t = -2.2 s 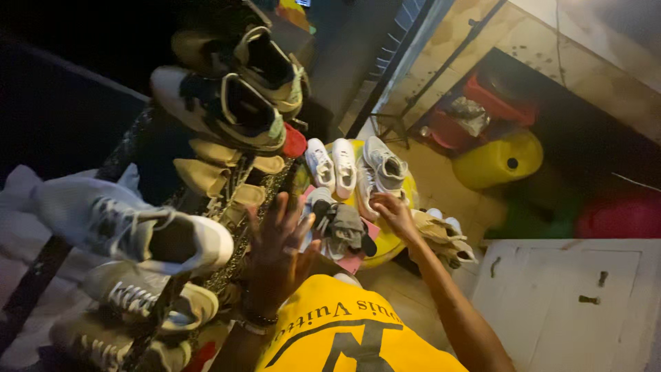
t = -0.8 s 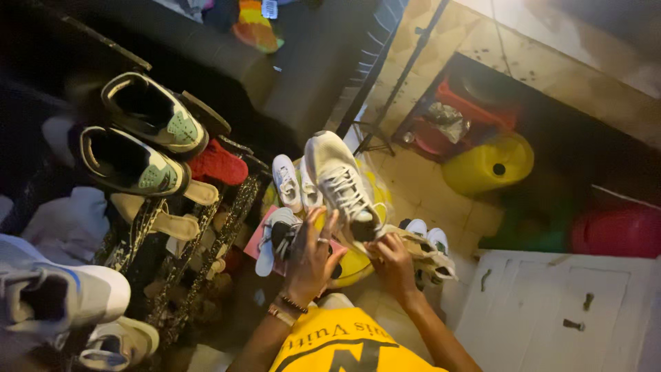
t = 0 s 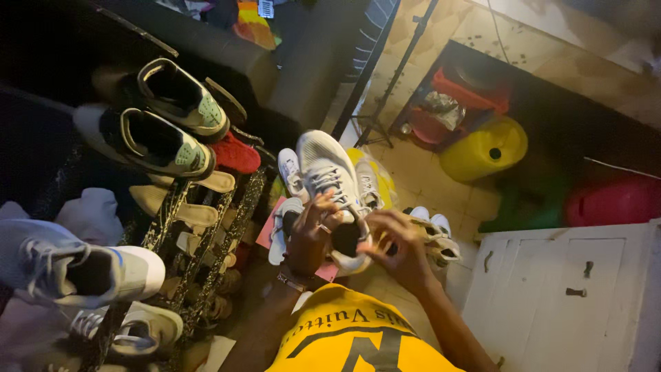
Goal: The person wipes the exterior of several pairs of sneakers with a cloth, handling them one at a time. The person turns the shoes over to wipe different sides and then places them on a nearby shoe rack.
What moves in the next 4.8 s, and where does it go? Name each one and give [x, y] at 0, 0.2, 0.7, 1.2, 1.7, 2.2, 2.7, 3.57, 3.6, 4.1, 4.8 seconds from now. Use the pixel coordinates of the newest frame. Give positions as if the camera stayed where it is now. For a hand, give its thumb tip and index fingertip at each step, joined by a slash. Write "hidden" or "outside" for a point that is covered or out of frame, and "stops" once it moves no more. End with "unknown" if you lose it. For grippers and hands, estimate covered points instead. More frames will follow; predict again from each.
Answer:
light grey sneaker with blue swoosh: [334, 196] [337, 207] [327, 211] [334, 213] [334, 215] [328, 215] [323, 215] [323, 220] [323, 220] [330, 202] [342, 216]
left hand: [335, 221]/[339, 215] [332, 228]/[336, 223] [327, 226]/[326, 222] [339, 233]/[335, 231] [343, 240]/[349, 238] [344, 246]/[352, 233] [344, 238]/[349, 229] [342, 243]/[345, 245] [343, 244]/[347, 246] [349, 245]/[354, 228] [349, 250]/[346, 217]
right hand: [358, 248]/[364, 221] [356, 238]/[354, 197] [350, 248]/[350, 213] [356, 249]/[359, 239] [370, 245]/[361, 209] [368, 242]/[356, 205] [361, 263]/[353, 224] [360, 258]/[352, 224] [361, 256]/[352, 224] [363, 234]/[362, 211] [377, 217]/[378, 189]

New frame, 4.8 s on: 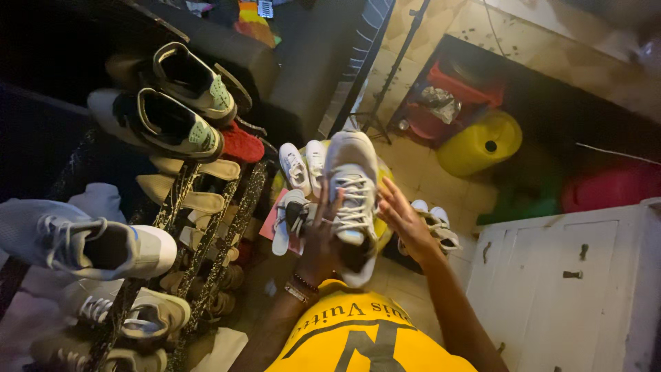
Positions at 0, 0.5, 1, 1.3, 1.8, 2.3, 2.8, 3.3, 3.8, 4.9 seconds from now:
light grey sneaker with blue swoosh: [352, 203] [383, 199] [377, 208] [372, 205] [333, 191] [303, 234] [306, 240] [309, 208] [329, 218] [328, 217]
grey wiping cloth: hidden [317, 216] [317, 216] [320, 215] [324, 215] [326, 214] [325, 213] [335, 198] [344, 144] [352, 148]
left hand: [358, 235]/[357, 201] [371, 262]/[392, 225] [357, 233]/[342, 191] [363, 234]/[344, 192] [318, 208]/[319, 200] [284, 249]/[293, 244] [295, 255]/[300, 254] [317, 235]/[303, 213] [328, 235]/[317, 208] [319, 236]/[307, 206]
right hand: [385, 204]/[385, 179] [385, 205]/[402, 180] [391, 201]/[387, 179] [387, 196]/[390, 178] [392, 200]/[390, 186] [322, 243]/[316, 225] [323, 230]/[324, 224] [342, 227]/[348, 188] [341, 159]/[353, 143] [338, 169]/[338, 158]

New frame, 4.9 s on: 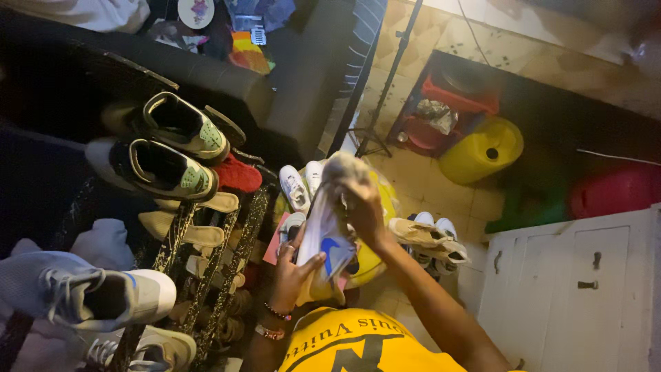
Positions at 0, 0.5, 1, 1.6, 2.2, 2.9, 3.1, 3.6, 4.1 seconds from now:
light grey sneaker with blue swoosh: [329, 238] [330, 239] [337, 233] [334, 240] [325, 252] [316, 249] [320, 242] [325, 225] [328, 246]
grey wiping cloth: [346, 172] [350, 166] [363, 197] [356, 199] [331, 218] [345, 222] [367, 223] [391, 213] [378, 193]
left hand: [322, 258]/[308, 228] [323, 258]/[311, 226] [320, 243]/[312, 223] [330, 220]/[313, 201] [322, 234]/[308, 217] [306, 236]/[292, 224] [298, 239]/[284, 228] [289, 251]/[273, 241] [310, 257]/[314, 243]
right hand: [335, 192]/[334, 181] [345, 190]/[343, 178] [350, 213]/[347, 193] [342, 222]/[352, 198] [338, 248]/[325, 228] [331, 241]/[337, 227] [368, 228]/[365, 220] [391, 217]/[378, 212] [367, 213]/[373, 188]

